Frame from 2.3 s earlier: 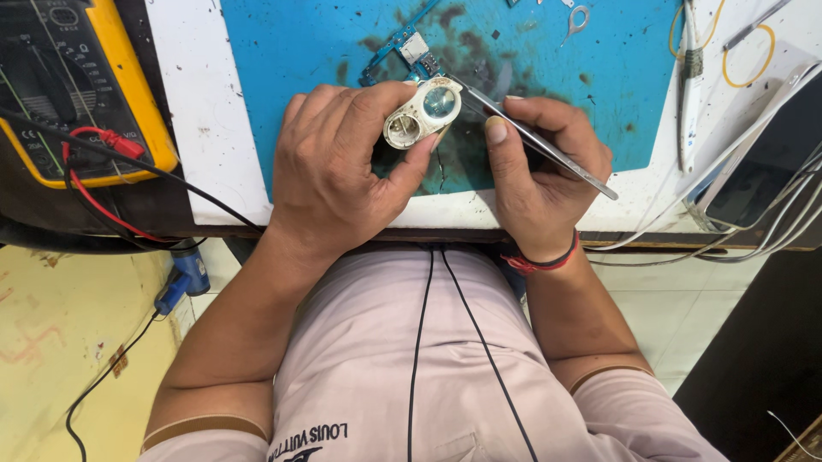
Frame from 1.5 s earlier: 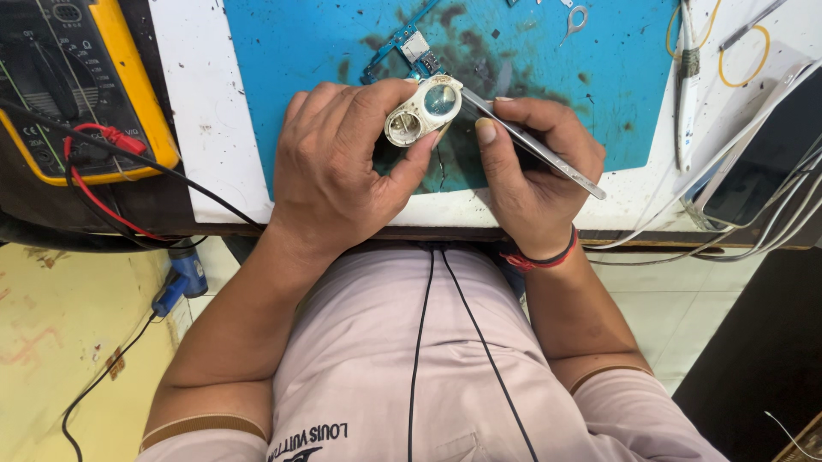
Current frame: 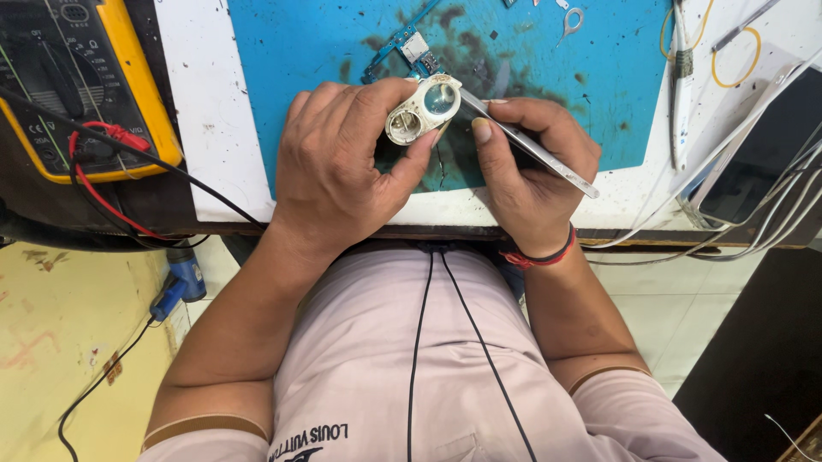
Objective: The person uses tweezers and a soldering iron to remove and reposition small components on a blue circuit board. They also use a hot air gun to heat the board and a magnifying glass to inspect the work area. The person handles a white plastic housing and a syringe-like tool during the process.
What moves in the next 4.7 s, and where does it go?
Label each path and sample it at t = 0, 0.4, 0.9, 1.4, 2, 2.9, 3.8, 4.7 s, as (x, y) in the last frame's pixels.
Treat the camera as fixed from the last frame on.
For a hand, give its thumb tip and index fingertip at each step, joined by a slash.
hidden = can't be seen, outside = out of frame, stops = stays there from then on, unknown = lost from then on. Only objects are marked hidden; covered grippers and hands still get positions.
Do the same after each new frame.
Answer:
white magnifying loupe: (423, 109) (422, 110) (421, 109) (423, 110) (423, 112) (274, 15) stops
metal tweezers: (520, 137) (520, 138) (520, 139) (520, 139) (544, 126) (560, 119) (578, 82) (575, 81)
left hand: (433, 132)/(409, 90) (434, 133)/(409, 92) (434, 131)/(410, 92) (433, 132)/(409, 94) (430, 133)/(406, 90) (349, 70)/(287, 12) (415, 119)/(370, 52) (414, 119)/(373, 51)
right hand: (483, 121)/(500, 107) (481, 123)/(500, 109) (482, 122)/(498, 109) (481, 122)/(498, 109) (514, 114)/(527, 95) (530, 110)/(553, 81) (549, 80)/(572, 49) (544, 76)/(563, 49)

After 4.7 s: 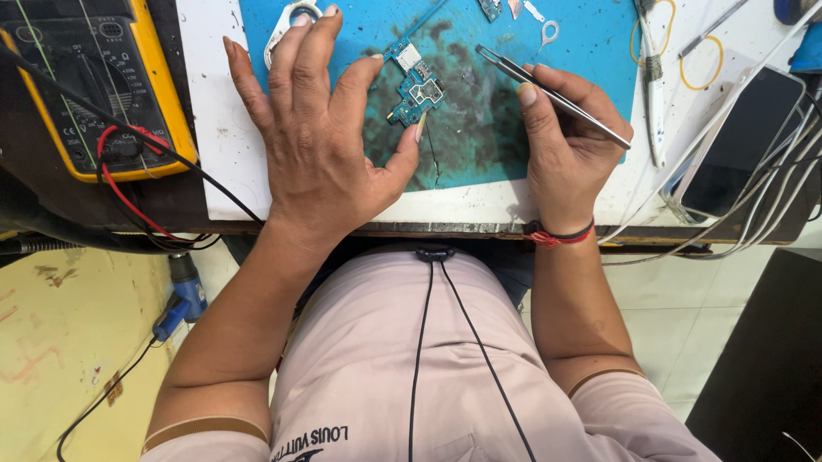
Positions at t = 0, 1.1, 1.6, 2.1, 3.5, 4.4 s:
metal tweezers: (555, 96) (618, 79) (622, 79) (592, 116) (545, 116) (544, 119)
tiny black chip: (479, 49) (611, 48) (623, 47) (508, 62) hidden hidden
left hand: (412, 130)/(377, 69) (408, 132)/(366, 70) (412, 132)/(372, 65) (419, 130)/(374, 61) (418, 130)/(386, 74) (462, 153)/(450, 80)
right hand: (527, 92)/(543, 69) (642, 98)/(631, 101) (644, 99)/(636, 109) (565, 103)/(582, 87) (516, 103)/(534, 88) (515, 108)/(532, 95)

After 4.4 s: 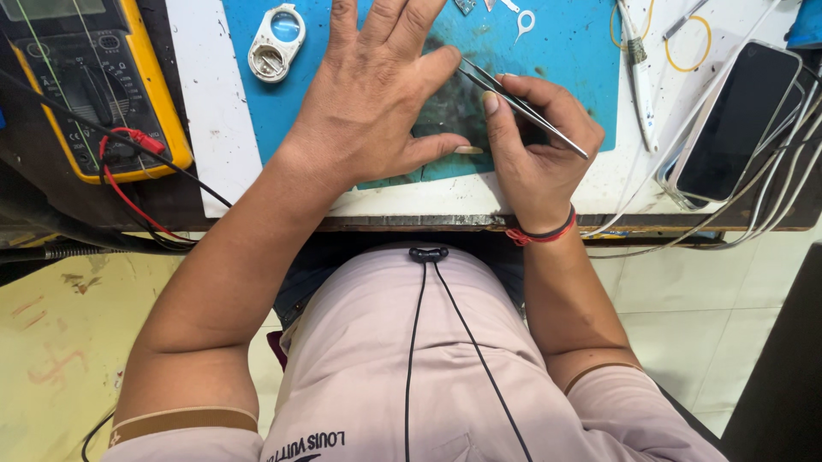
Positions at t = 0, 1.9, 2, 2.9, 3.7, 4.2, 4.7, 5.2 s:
metal tweezers: (520, 105) (547, 105) (550, 105) (433, 139) (430, 139) (463, 126) (486, 133) (474, 138)
white syringe-like tube: hidden hidden hidden (324, 92) (323, 92) (295, 48) hidden hidden
right hand: (492, 96)/(507, 82) (524, 95)/(536, 76) (526, 97)/(542, 79) (398, 137)/(403, 111) (394, 136)/(399, 114) (438, 133)/(444, 107) (465, 124)/(463, 109) (447, 129)/(451, 108)

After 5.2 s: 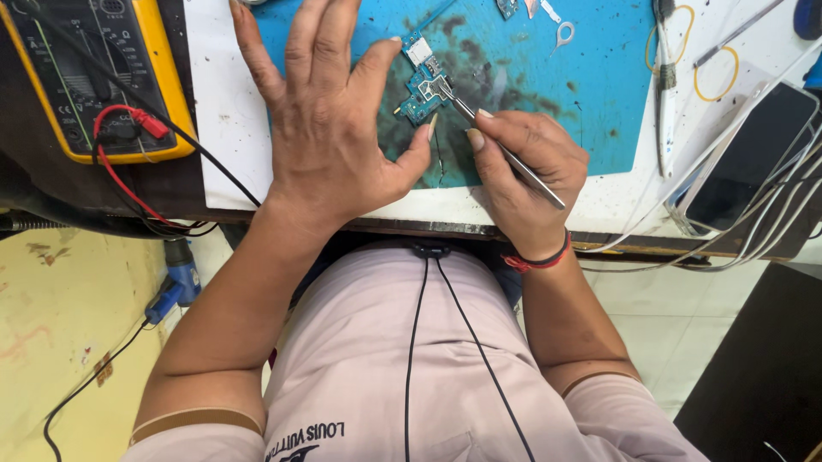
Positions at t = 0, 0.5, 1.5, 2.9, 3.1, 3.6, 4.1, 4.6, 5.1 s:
metal tweezers: (503, 148) (503, 150) (505, 147) (508, 146) (507, 147) (506, 144) (503, 143) (543, 135) (545, 132)
right hand: (474, 135)/(484, 115) (476, 137)/(483, 120) (478, 133)/(485, 116) (483, 134)/(489, 118) (483, 134)/(488, 118) (480, 134)/(487, 116) (475, 134)/(486, 114) (523, 124)/(540, 113) (522, 118)/(541, 110)

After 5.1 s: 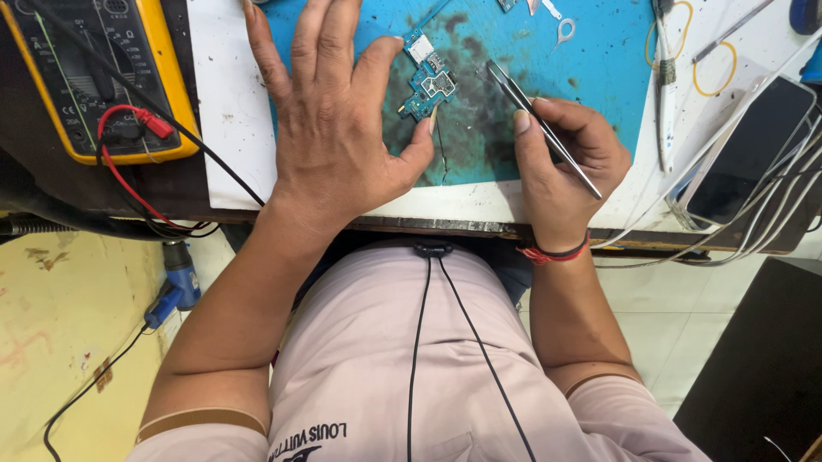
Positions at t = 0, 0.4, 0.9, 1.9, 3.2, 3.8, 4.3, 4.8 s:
metal tweezers: (545, 130) (544, 129) (511, 138) (508, 141) (522, 139) (514, 138) (515, 147) (513, 147)
right hand: (522, 115)/(541, 107) (525, 116)/(540, 108) (488, 132)/(502, 121) (484, 134)/(498, 122) (500, 130)/(516, 116) (499, 136)/(510, 119) (493, 139)/(507, 129) (490, 140)/(505, 129)

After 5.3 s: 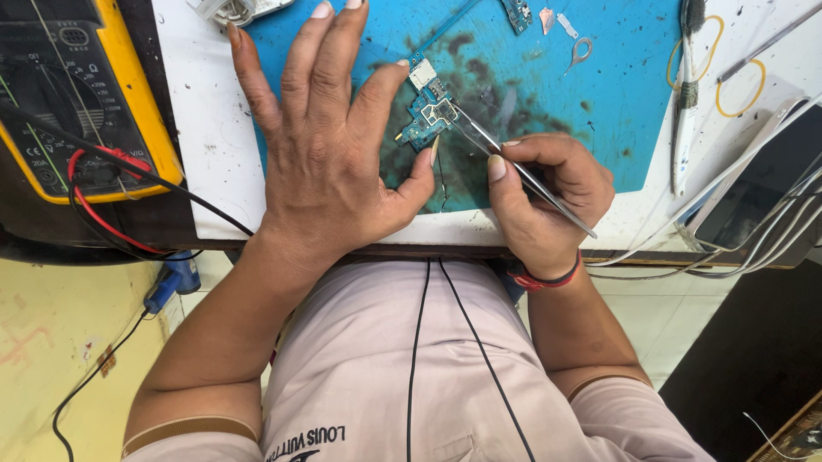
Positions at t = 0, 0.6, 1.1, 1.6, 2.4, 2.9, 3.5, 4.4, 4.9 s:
metal tweezers: (523, 171) (525, 170) (527, 169) (526, 168) (525, 167) (521, 164) (530, 158) (541, 113) (522, 148)
left hand: (423, 151)/(399, 76) (422, 154)/(398, 79) (422, 152)/(398, 76) (429, 150)/(398, 78) (424, 152)/(398, 78) (427, 150)/(397, 76) (425, 151)/(389, 59) (398, 133)/(380, 77) (402, 156)/(388, 71)
right hand: (498, 160)/(515, 150) (499, 160)/(516, 150) (502, 155)/(518, 148) (504, 153)/(520, 146) (503, 154)/(518, 145) (498, 152)/(514, 141) (515, 149)/(529, 134) (475, 132)/(526, 79) (488, 151)/(502, 136)

